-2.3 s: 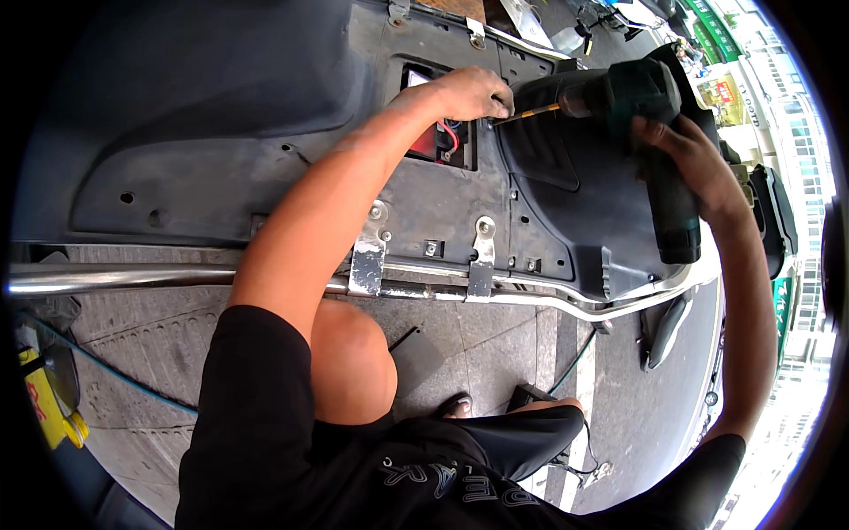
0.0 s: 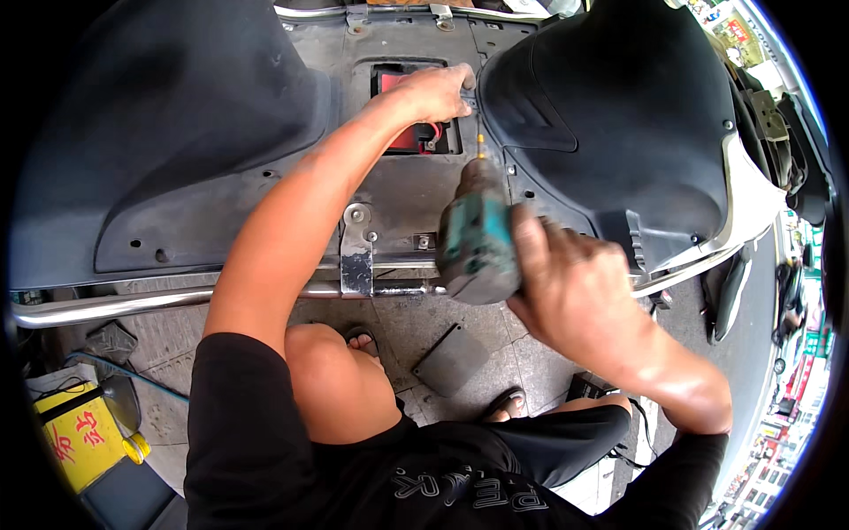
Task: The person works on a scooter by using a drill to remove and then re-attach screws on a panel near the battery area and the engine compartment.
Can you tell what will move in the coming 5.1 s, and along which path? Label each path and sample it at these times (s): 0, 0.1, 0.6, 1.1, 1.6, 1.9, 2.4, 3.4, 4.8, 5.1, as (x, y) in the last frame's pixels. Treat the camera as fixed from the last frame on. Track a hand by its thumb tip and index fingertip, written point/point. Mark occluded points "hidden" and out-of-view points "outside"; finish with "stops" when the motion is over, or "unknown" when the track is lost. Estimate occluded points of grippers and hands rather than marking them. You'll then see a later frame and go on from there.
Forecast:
teal cordless drill: (488, 245) (497, 241) (525, 97) (457, 173) (454, 172) (446, 199) (416, 171) (482, 215) (457, 212) (457, 212)
long screwdriver with orange handle: hidden hidden hidden hidden hidden hidden (382, 390) hidden (553, 313) (600, 292)
left hand: (463, 110)/(459, 83) (463, 111)/(458, 86) (460, 122)/(466, 93) (460, 122)/(463, 88) (462, 108)/(452, 95) (466, 98)/(449, 92) (435, 324)/(421, 293) (326, 319)/(321, 313) (550, 228)/(545, 215) (580, 156)/(565, 139)
right hand: (524, 273)/(519, 217) (530, 291)/(536, 207) (571, 161)/(567, 72) (505, 206)/(487, 159) (468, 218)/(486, 139) (467, 247)/(478, 168) (449, 237)/(461, 169) (559, 314)/(575, 275) (549, 320)/(568, 300) (610, 326)/(619, 295)

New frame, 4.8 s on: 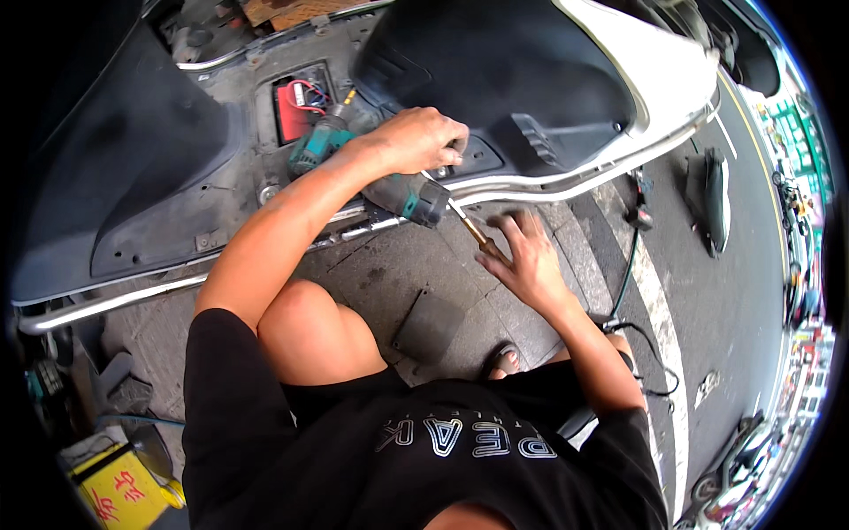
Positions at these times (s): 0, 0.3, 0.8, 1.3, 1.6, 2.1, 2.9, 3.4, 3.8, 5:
long screwdriver with orange handle: (470, 227) (499, 187) (339, 66) (255, 57) (243, 46) (348, 57) (449, 122) (432, 144) (419, 142) (416, 149)
left hand: (461, 158)/(454, 149) (451, 81)/(441, 75) (396, 27)/(386, 32) (398, 25)/(388, 32) (401, 28)/(392, 35) (388, 27)/(381, 33) (396, 22)/(382, 31) (384, 41)/(383, 39) (384, 32)/(388, 32) (371, 69)/(356, 72)
right hand: (488, 246)/(500, 222) (548, 233)/(550, 201) (531, 57)/(498, 49) (446, 14)/(414, 15) outside (503, 52)/(484, 44) (557, 182)/(509, 141) (496, 188)/(492, 180) (482, 191)/(481, 179) (478, 201)/(479, 179)

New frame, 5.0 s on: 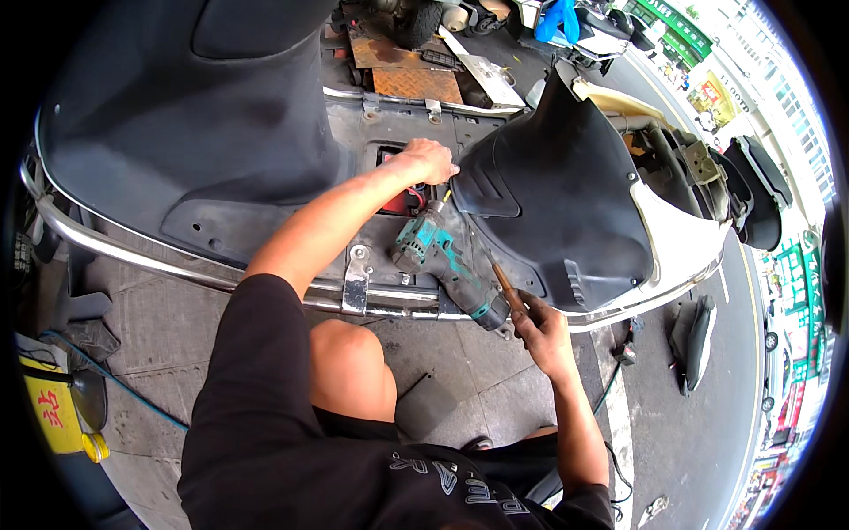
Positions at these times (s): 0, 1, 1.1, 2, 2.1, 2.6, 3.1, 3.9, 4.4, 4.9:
long screwdriver with orange handle: (497, 269) (487, 266) (487, 265) (525, 266) (524, 256) (518, 247) (508, 226) (491, 213) (501, 216) (504, 217)
small black ribbed plastic cover: (483, 189) (483, 189) (483, 189) (476, 185) (486, 185) (476, 176) (465, 172) (461, 169) stops
left hand: (456, 172)/(440, 167) (447, 170)/(434, 175) (446, 169)/(434, 174) (444, 161)/(427, 151) (483, 147)/(464, 137) (475, 129)/(463, 131) (472, 124)/(462, 122) (466, 124)/(456, 125) (441, 145)/(425, 154) (432, 152)/(413, 158)
right hand: (517, 316)/(519, 297) (505, 313)/(506, 293) (507, 312)/(509, 292) (549, 320)/(546, 297) (538, 309)/(540, 284) (513, 299)/(526, 273) (498, 262)/(505, 245) (489, 238)/(478, 231) (495, 239)/(486, 228) (497, 238)/(488, 224)

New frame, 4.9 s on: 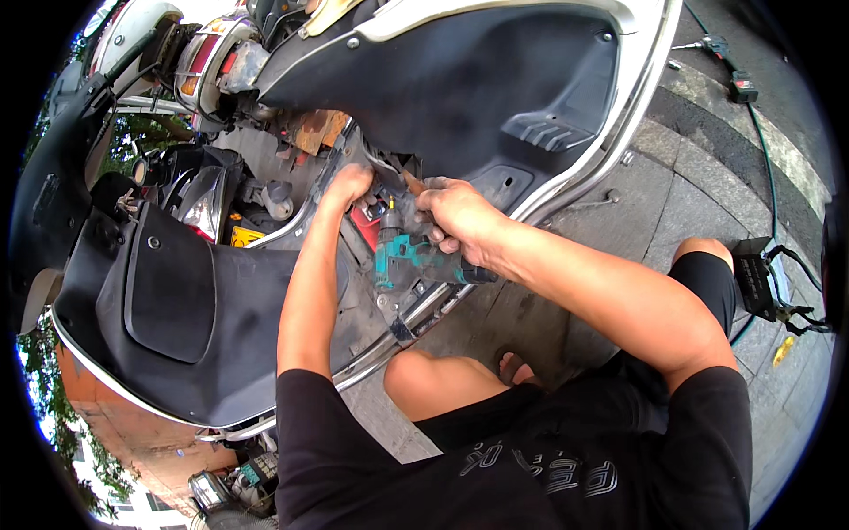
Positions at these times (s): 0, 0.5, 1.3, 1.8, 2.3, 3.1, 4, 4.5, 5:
long screwdriver with orange handle: (410, 180) (405, 180) (405, 174) (398, 176) (504, 156) (560, 235) (593, 274) (604, 266) (604, 266)
small black ribbed plastic cover: (379, 174) (381, 177) (381, 168) (372, 152) (283, 224) hidden (445, 377) (454, 367) (454, 367)
left hand: (373, 169)/(373, 186) (370, 167)/(377, 181) (360, 180)/(367, 179) (343, 167)/(353, 165) (276, 248)/(281, 236) (411, 427)/(413, 422) (428, 358)/(426, 350) (420, 386)/(419, 381) (344, 362)/(342, 357)
right hand: (420, 203)/(412, 197) (412, 206)/(411, 206) (404, 212)/(402, 213) (395, 188)/(393, 195) (483, 195)/(476, 188) (579, 287)/(581, 275) (509, 336)/(522, 319) outside outside

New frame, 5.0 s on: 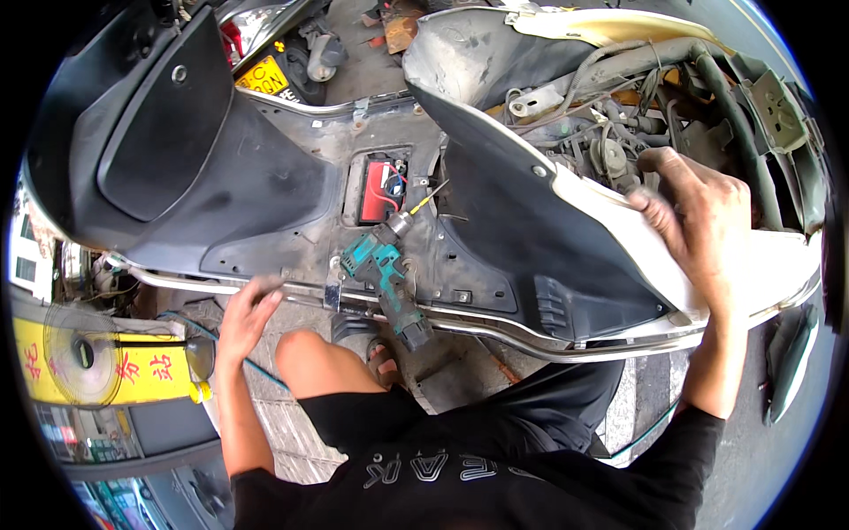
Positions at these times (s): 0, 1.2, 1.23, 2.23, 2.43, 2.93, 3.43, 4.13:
left hand: (281, 294)/(281, 282) (457, 179)/(469, 178) (458, 180)/(471, 180) (502, 198)/(523, 190) (489, 198)/(512, 190) (458, 184)/(494, 180) (440, 182)/(445, 179) (444, 202)/(450, 197)
right hand: (634, 194)/(656, 162) (644, 200)/(672, 175) (645, 200)/(672, 175) (654, 199)/(677, 168) (640, 197)/(665, 165) (641, 191)/(669, 162) (640, 195)/(666, 163) (639, 183)/(667, 163)

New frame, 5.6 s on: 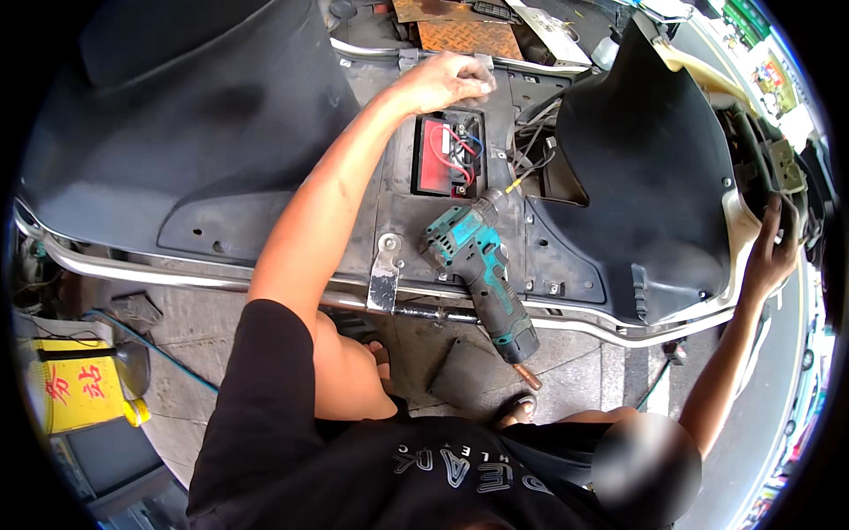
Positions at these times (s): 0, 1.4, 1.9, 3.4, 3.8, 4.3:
teal cordless drill: (475, 254) (475, 254) (475, 254) (456, 243) (487, 253) (815, 258)
left hand: (491, 93)/(490, 92) (445, 158)/(462, 130) (445, 168)/(467, 140) (449, 160)/(451, 138) (457, 151)/(461, 133) (436, 140)/(447, 130)
right hand: (776, 201)/(778, 190) (546, 223)/(551, 206) (526, 222)/(545, 186) (466, 308)/(476, 227) (504, 304)/(519, 233) (821, 300)/(797, 250)

